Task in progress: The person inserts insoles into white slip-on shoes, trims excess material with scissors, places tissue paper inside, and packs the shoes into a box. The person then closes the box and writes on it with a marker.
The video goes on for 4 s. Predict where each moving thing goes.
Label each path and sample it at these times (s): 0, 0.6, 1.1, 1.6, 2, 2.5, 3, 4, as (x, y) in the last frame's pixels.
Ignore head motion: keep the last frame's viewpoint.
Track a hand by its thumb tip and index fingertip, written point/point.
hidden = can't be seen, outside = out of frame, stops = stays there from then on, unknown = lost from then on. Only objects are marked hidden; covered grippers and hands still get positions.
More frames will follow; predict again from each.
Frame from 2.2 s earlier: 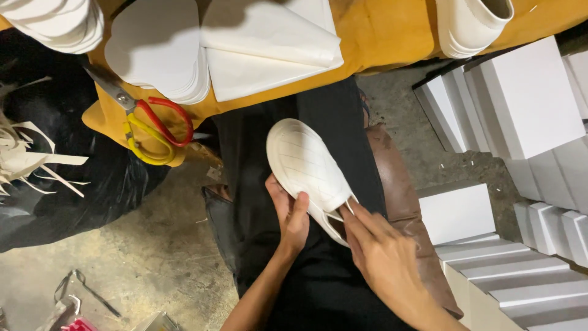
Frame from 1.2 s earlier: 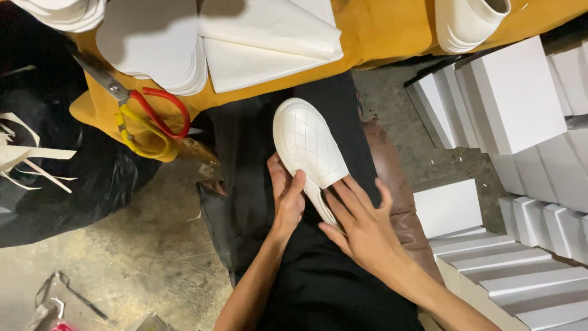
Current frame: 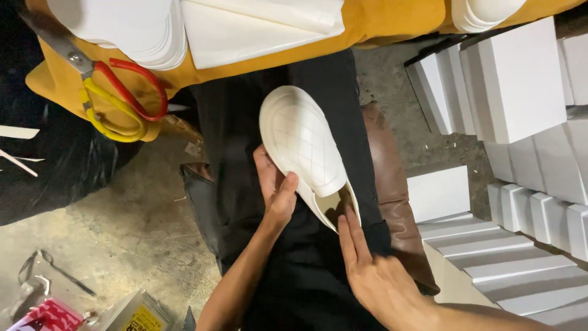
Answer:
white slip-on shoe: (310, 154) (316, 168) (323, 170) (323, 172) (321, 160) (384, 15) outside outside
tan and white insole: (331, 204) (350, 221) (349, 216) (348, 210) (347, 205) (393, 35) outside outside
left hand: (291, 175)/(273, 140) (307, 195)/(278, 162) (315, 200)/(283, 165) (313, 195)/(285, 156) (307, 186)/(284, 154) (328, 103)/(315, 69) (291, 151)/(294, 142) (283, 153)/(290, 147)
right hand: (375, 256)/(347, 217) (365, 251)/(354, 224) (357, 248)/(352, 217) (352, 246)/(350, 228) (343, 243)/(348, 207) (366, 101)/(434, 51) outside unknown

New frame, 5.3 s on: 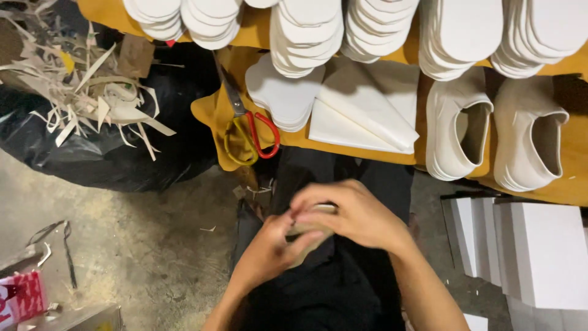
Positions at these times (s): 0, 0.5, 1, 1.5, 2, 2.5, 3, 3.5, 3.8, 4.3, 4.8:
scissors with red and yellow handles: (243, 118) (242, 113) (371, 241) (356, 258) (355, 261) (357, 262) (364, 261) (368, 261) (373, 266) stops
tan and white insole: (310, 230) (263, 250) (316, 238) (323, 236) (326, 233) (330, 235) (335, 237) (337, 240) (330, 240) (321, 249) (311, 244)
left hand: (316, 232)/(310, 206) (250, 211)/(256, 199) (317, 209)/(321, 204) (323, 207)/(322, 214) (327, 207)/(324, 220) (332, 209)/(335, 216) (338, 215)/(326, 228) (346, 220)/(341, 230) (348, 224)/(333, 229) (351, 229)/(349, 233) (348, 228)/(325, 225)
right hand: (301, 207)/(295, 200) (251, 134)/(248, 118) (359, 259)/(351, 232) (340, 282)/(342, 247) (337, 278)/(343, 251) (336, 275)/(347, 249) (340, 277)/(351, 250) (347, 284)/(355, 247) (348, 287)/(361, 253) (356, 296)/(361, 254) (351, 290)/(365, 259)

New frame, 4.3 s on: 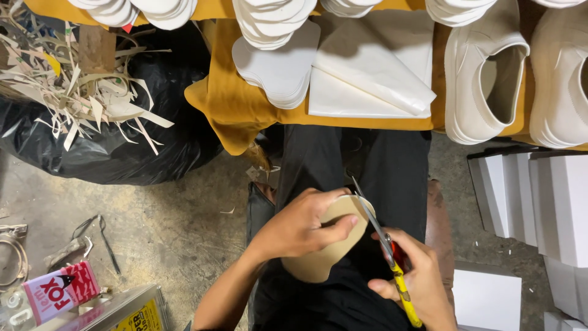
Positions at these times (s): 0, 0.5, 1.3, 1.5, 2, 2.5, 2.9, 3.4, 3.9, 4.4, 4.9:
scissors with red and yellow handles: (390, 253) (392, 253) (397, 251) (394, 247) (389, 247) (391, 250) (393, 252) (396, 254) (400, 256) stops
tan and white insole: (326, 243) (314, 238) (322, 232) (293, 196) (303, 219) (290, 210) (287, 195) (294, 178) (285, 175) (295, 171) (296, 165)
left hand: (357, 219)/(356, 223) (354, 218)/(329, 216) (297, 211)/(325, 208) (297, 232)/(308, 205) (365, 207)/(374, 225) (360, 205)/(366, 222) (365, 209)/(366, 220) (356, 208)/(358, 201) (359, 213)/(364, 213) (356, 213)/(360, 206) (351, 202)/(354, 211)
right hand: (370, 285)/(375, 237) (366, 277)/(380, 242) (373, 274)/(383, 235) (370, 268)/(378, 234) (367, 272)/(374, 236) (363, 270)/(377, 239) (370, 282)/(376, 235) (366, 278)/(383, 242) (374, 287)/(386, 241) (376, 282)/(395, 245) (376, 280)/(400, 247)

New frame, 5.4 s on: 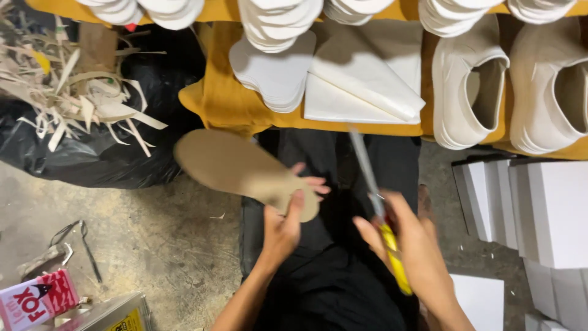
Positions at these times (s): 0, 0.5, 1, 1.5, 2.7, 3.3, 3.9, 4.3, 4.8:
white slip-on shoe: (551, 90) (551, 90) (551, 90) (551, 90) (580, 92) outside (571, 196) (417, 169) (353, 183)
scissors with red and yellow handles: (381, 211) (237, 81) (228, 76) (224, 84) (233, 92) stops
tan and white insole: (248, 173) (209, 203) (186, 210) (240, 183) (575, 89) (568, 214) (539, 260) (450, 248) (378, 225)
left hand: (299, 191)/(316, 186) (253, 210)/(251, 202) (237, 209)/(235, 200) (252, 220)/(272, 203) (549, 173)/(518, 112) outside/(525, 106) (524, 181)/(506, 166) (391, 193)/(405, 151) (324, 197)/(371, 165)
right hand: (355, 224)/(369, 200) (240, 93)/(244, 63) (218, 118)/(218, 59) (237, 98)/(247, 84) (566, 102)/(569, 100) (563, 170)/(583, 131) (517, 254)/(553, 247) (435, 277)/(453, 252) (381, 251)/(391, 231)

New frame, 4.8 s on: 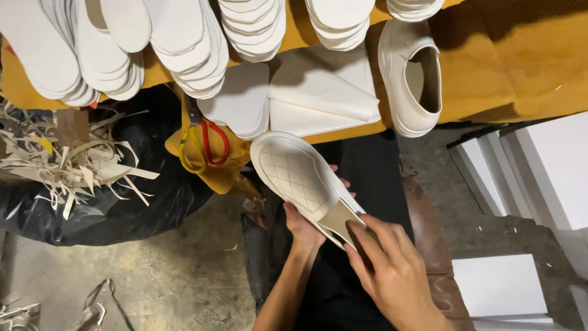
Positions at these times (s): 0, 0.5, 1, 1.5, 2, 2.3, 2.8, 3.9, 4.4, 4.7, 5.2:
white slip-on shoe: (306, 188) (309, 189) (318, 188) (321, 187) (311, 192) (304, 200) (301, 197) (287, 203) (283, 199) (284, 195) (282, 208)
tan and white insole: (340, 222) (334, 220) (338, 225) (342, 228) (346, 232) (349, 236) (351, 238) (343, 244) (341, 238) (340, 225) (305, 245)
left hand: (287, 207)/(332, 168) (292, 206)/(338, 175) (307, 202)/(322, 180) (313, 200)/(314, 176) (303, 212)/(324, 176) (297, 225)/(324, 179) (294, 225)/(325, 178) (285, 205)/(306, 182) (271, 200)/(296, 176) (264, 209)/(296, 180) (263, 215)/(303, 195)
right hand: (347, 246)/(352, 226) (342, 237)/(339, 219) (340, 228)/(338, 210) (342, 229)/(335, 210) (358, 237)/(357, 215) (364, 242)/(356, 219) (360, 259)/(346, 233) (438, 198)/(434, 210) (378, 225)/(372, 222) (325, 262)/(338, 237) (354, 195)/(359, 221)

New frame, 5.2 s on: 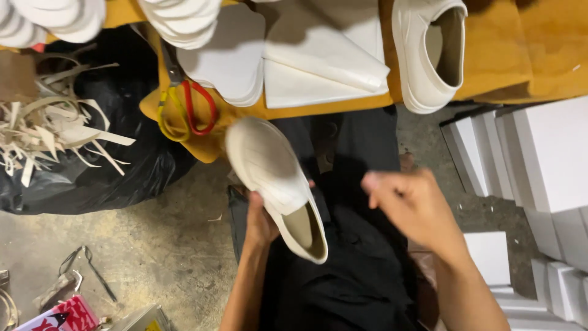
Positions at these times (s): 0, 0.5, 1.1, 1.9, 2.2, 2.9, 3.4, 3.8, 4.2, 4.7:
white slip-on shoe: (278, 188) (304, 211) (365, 89) (353, 44) stops
tan and white insole: (301, 228) (307, 241) (377, 109) (356, 34) (356, 34) (356, 34) (356, 34) (356, 34) (356, 34) hidden
white curved paper card: (224, 55) (224, 55) (224, 55) (221, 53) (276, 56) (325, 118) (314, 131) (311, 119) (341, 98) (371, 42)
left hand: (256, 195)/(299, 174) (292, 217)/(299, 174) (310, 138)/(298, 118) (236, 69)/(236, 62) (302, 111)/(304, 103) (295, 152)/(287, 160) (299, 165)/(264, 125) (291, 158)/(269, 134) (331, 144)/(312, 116) (354, 39)/(351, 44)
right hand: (364, 180)/(366, 207) (353, 86)/(351, 68) (366, 143)/(400, 80) (373, 48)/(376, 26) (313, 92)/(304, 81) (367, 143)/(380, 127) (341, 163)/(363, 108) (333, 152)/(354, 109) (367, 122)/(370, 105) (386, 43)/(393, 39)

